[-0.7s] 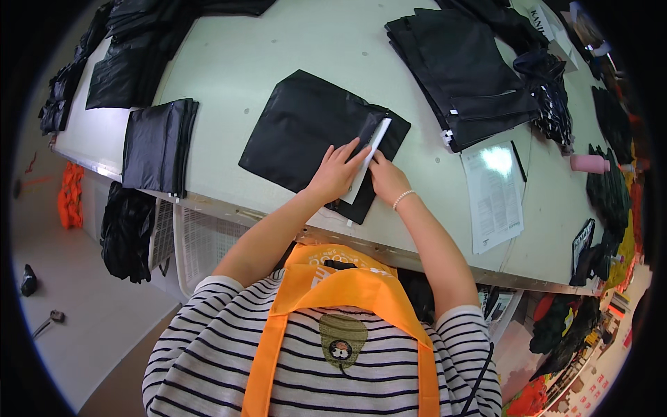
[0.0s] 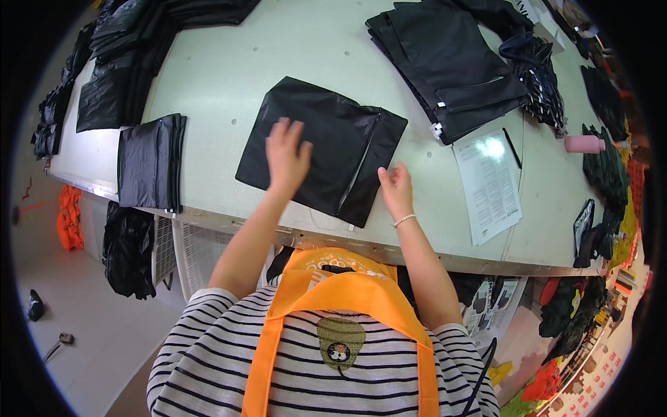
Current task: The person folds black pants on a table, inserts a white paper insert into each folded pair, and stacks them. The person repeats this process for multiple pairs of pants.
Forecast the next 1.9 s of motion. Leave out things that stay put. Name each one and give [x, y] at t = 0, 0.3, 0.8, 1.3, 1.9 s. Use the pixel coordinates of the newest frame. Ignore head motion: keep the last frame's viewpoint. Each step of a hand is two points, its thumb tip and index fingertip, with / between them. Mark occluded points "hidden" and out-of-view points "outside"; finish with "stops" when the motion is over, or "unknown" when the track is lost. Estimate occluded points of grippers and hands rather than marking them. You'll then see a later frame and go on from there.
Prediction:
folded black pants: [321, 149] [325, 144] [453, 65] [441, 65] [331, 121]
stack of black pants: [444, 68] [444, 68] [444, 68] [437, 70] [331, 125]
left hand: [305, 144]/[297, 125] [275, 123]/[263, 119] [307, 33]/[299, 29] [413, 16]/[399, 27] [280, 174]/[287, 175]
right hand: [376, 169]/[395, 157] [370, 156]/[379, 149] [489, 86]/[503, 93] [500, 101]/[488, 111] [495, 129]/[499, 125]

